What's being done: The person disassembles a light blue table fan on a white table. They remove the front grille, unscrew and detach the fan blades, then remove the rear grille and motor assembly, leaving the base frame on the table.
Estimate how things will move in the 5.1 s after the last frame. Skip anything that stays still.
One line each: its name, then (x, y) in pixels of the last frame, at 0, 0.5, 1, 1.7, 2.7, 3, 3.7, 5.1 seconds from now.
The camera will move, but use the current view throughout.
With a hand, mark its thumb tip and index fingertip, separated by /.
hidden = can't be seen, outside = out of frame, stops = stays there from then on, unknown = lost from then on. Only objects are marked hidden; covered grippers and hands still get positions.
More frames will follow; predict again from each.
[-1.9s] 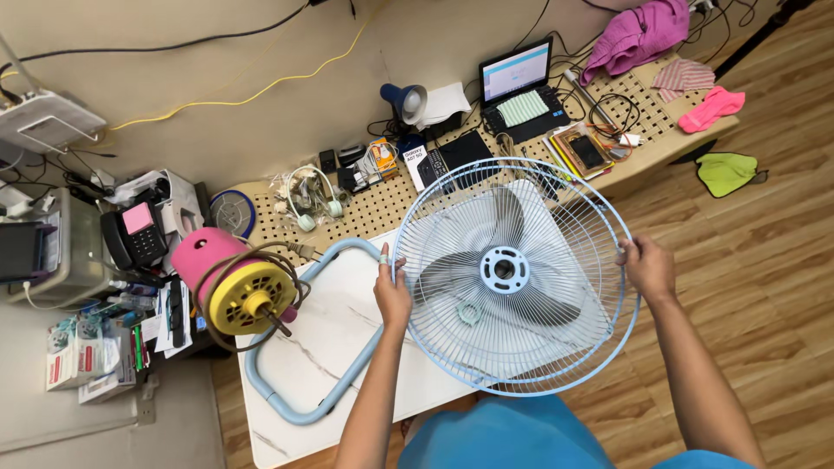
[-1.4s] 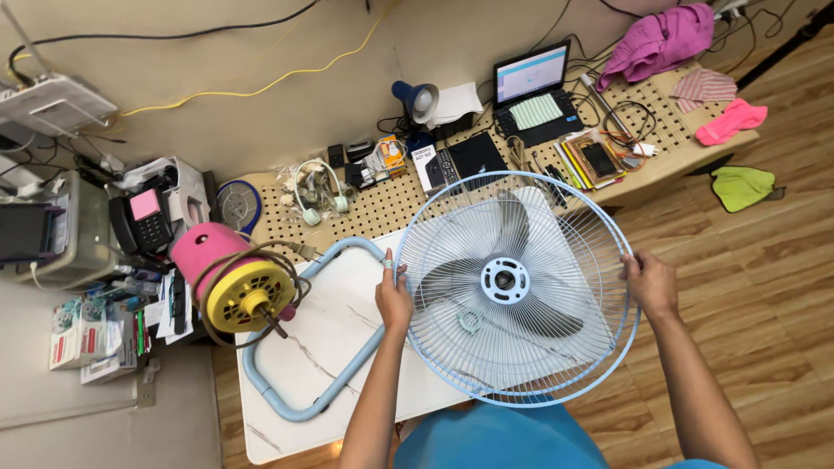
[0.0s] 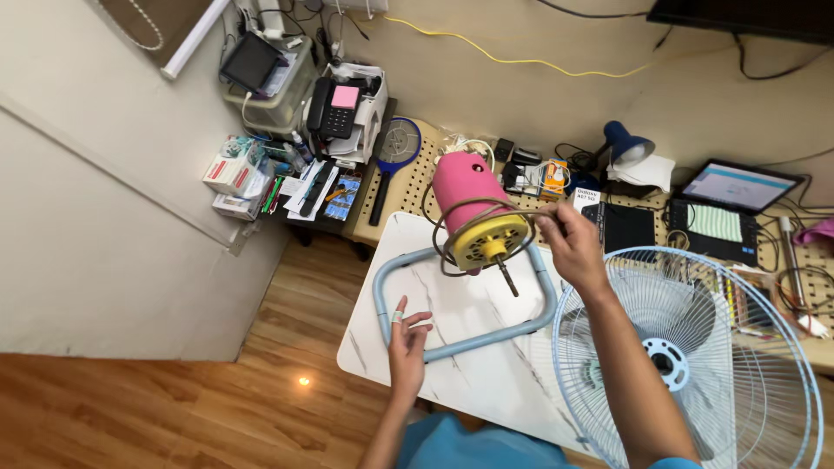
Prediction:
brown power cord with plug: (485, 207) (466, 289) (493, 308) (548, 251) (491, 287) (488, 276) (559, 277) (525, 325)
left hand: (423, 326)/(405, 297) (406, 311)/(402, 290) (430, 286)/(411, 254) (410, 251)/(378, 220) (420, 285)/(427, 261) (476, 233)/(479, 198) (492, 327)/(482, 288) (420, 272)/(400, 239)
right hand: (539, 218)/(537, 216) (469, 352)/(457, 338) (541, 353)/(541, 359) (708, 406)/(681, 389) (495, 341)/(487, 334) (501, 288)/(484, 287) (555, 280)/(539, 285) (553, 222)/(543, 229)

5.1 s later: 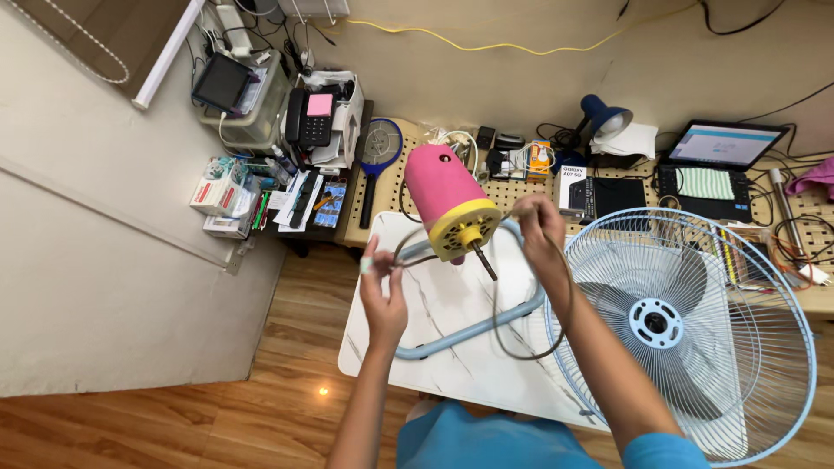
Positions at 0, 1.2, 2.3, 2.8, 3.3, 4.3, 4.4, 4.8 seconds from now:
brown power cord with plug: (508, 306) (565, 254) (403, 14) (401, 13) (397, 12) (316, 53) (323, 60) (272, 146)
left hand: (400, 267)/(376, 238) (403, 326)/(402, 299) (344, 259)/(332, 234) (316, 184)/(287, 151) (372, 96)/(338, 38) (257, 73)/outside (229, 67)/outside (174, 170)/(144, 136)
right hand: (524, 202)/(516, 210) (544, 230)/(546, 228) outside unknown

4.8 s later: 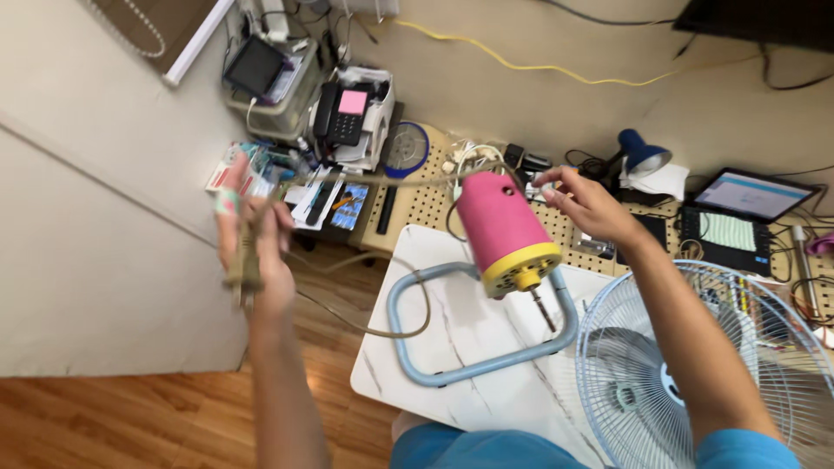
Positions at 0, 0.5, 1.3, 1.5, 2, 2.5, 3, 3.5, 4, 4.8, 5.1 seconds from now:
brown power cord with plug: (365, 181) (369, 266) (383, 256) (393, 255) (421, 245) (525, 200) (543, 212) (484, 225) (396, 227) (447, 130) (433, 216)
left hand: (265, 200)/(237, 159) (295, 293)/(289, 263) (306, 303)/(323, 303) (322, 300)/(333, 300) (408, 235)/(413, 236) (529, 183)/(541, 183) (542, 190)/(565, 178) (457, 204)/(475, 191) (291, 212)/(298, 199) (429, 70)/(446, 43) (463, 117)/(475, 109)
right hand: (546, 193)/(540, 185) (549, 208)/(552, 201) (453, 260)/(453, 236) (498, 245)/(497, 231) (494, 264)/(494, 261) (490, 270)/(494, 263) (493, 249)/(535, 224) (503, 248)/(522, 231) (500, 247)/(509, 223) (501, 256)/(501, 234) (499, 254)/(501, 235)

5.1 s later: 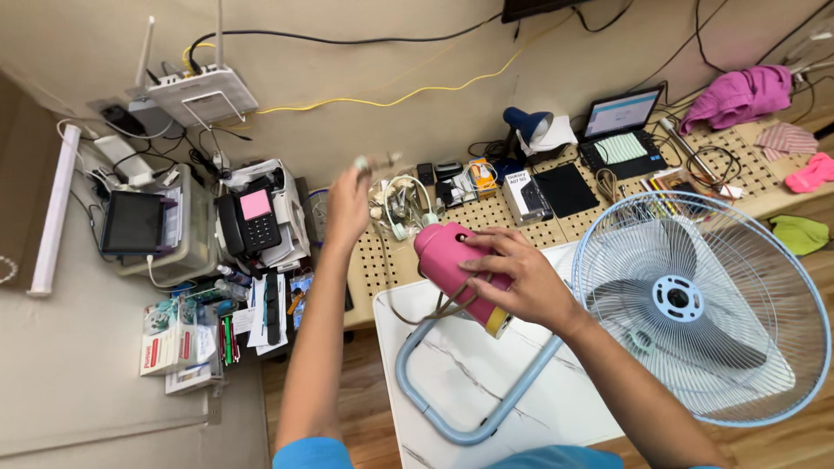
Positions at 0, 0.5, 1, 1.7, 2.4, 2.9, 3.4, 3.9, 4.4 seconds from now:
brown power cord with plug: (388, 274) (437, 314) (397, 258) (414, 307) (440, 318) (418, 282) (417, 265) (452, 299) (462, 234)
left hand: (368, 171)/(374, 158) (489, 155)/(488, 152) (250, 264)/(256, 218) (333, 214)/(335, 197) (331, 293)/(339, 263) (326, 317)/(330, 290) (348, 309)/(360, 293) (401, 283)/(395, 278) (473, 221)/(477, 217)
right hand: (473, 285)/(465, 266) (464, 289)/(462, 270) (462, 285)/(477, 256) (462, 288)/(472, 243) (462, 295)/(483, 262) (508, 236)/(499, 212) (443, 239)/(433, 220) (459, 285)/(447, 272) (459, 300)/(455, 284)

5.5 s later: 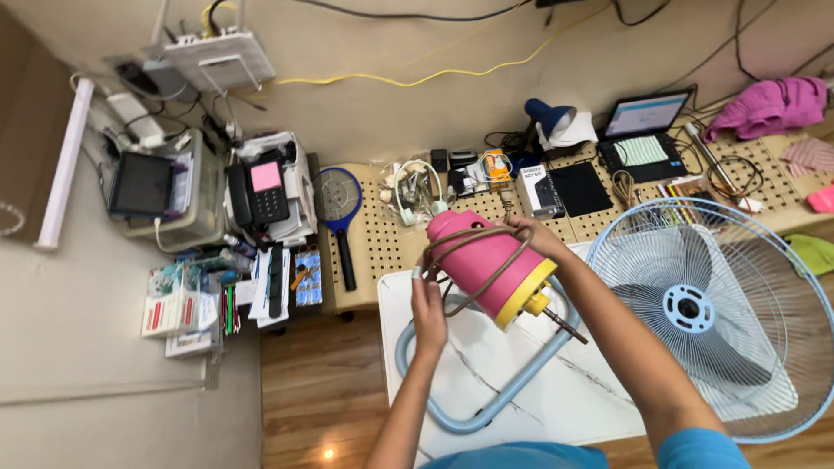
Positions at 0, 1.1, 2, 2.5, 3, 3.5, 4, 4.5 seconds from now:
brown power cord with plug: (469, 238) (467, 244) (467, 245) (460, 241) (479, 261) (519, 277) (497, 275) (496, 260)
left hand: (431, 275)/(426, 253) (453, 277)/(431, 257) (445, 285)/(440, 269) (453, 287)/(434, 266) (469, 284)/(470, 260) (493, 301)/(493, 284) (460, 320)/(453, 281) (443, 310)/(443, 268)
right hand: (498, 230)/(493, 228) (481, 202)/(469, 204) (459, 263)/(456, 247) (483, 262)/(472, 250) (500, 233)/(471, 195) (551, 262)/(540, 252) (553, 229)/(526, 234) (556, 211)/(517, 218)

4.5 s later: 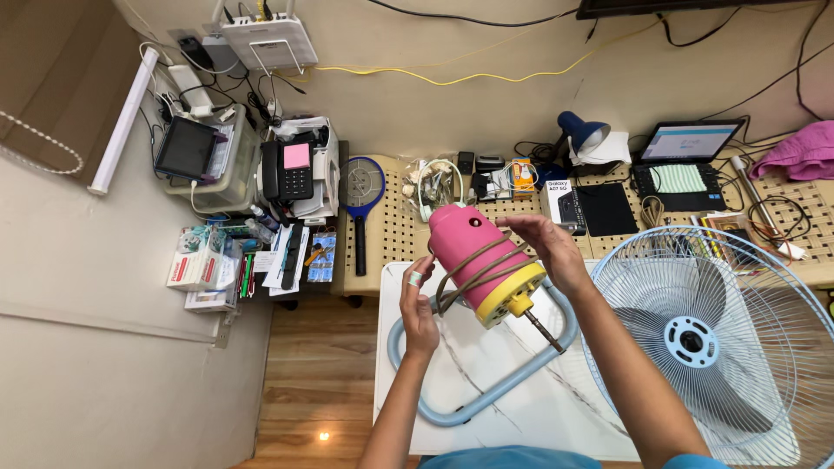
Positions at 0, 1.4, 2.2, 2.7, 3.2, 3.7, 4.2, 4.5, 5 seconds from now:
light blue rear fan grille with hub plate: (691, 341) (691, 341) (691, 341) (684, 343) (694, 339) (728, 337) (567, 353) (543, 341) (523, 309)
left hand: (420, 293)/(431, 257) (416, 378)/(396, 347) (603, 386)/(574, 342) (602, 368)/(583, 322) (594, 371)/(590, 320) (587, 414)/(556, 378) outside/(407, 464) (419, 467)/(392, 441) (405, 428)/(371, 410)
right hand: (547, 219)/(511, 221) outside/(445, 441) (818, 361)/outside (799, 364)/(816, 354) (820, 363)/outside outside (716, 308)/(669, 303) (690, 307)/(646, 300) (665, 275)/(621, 269)

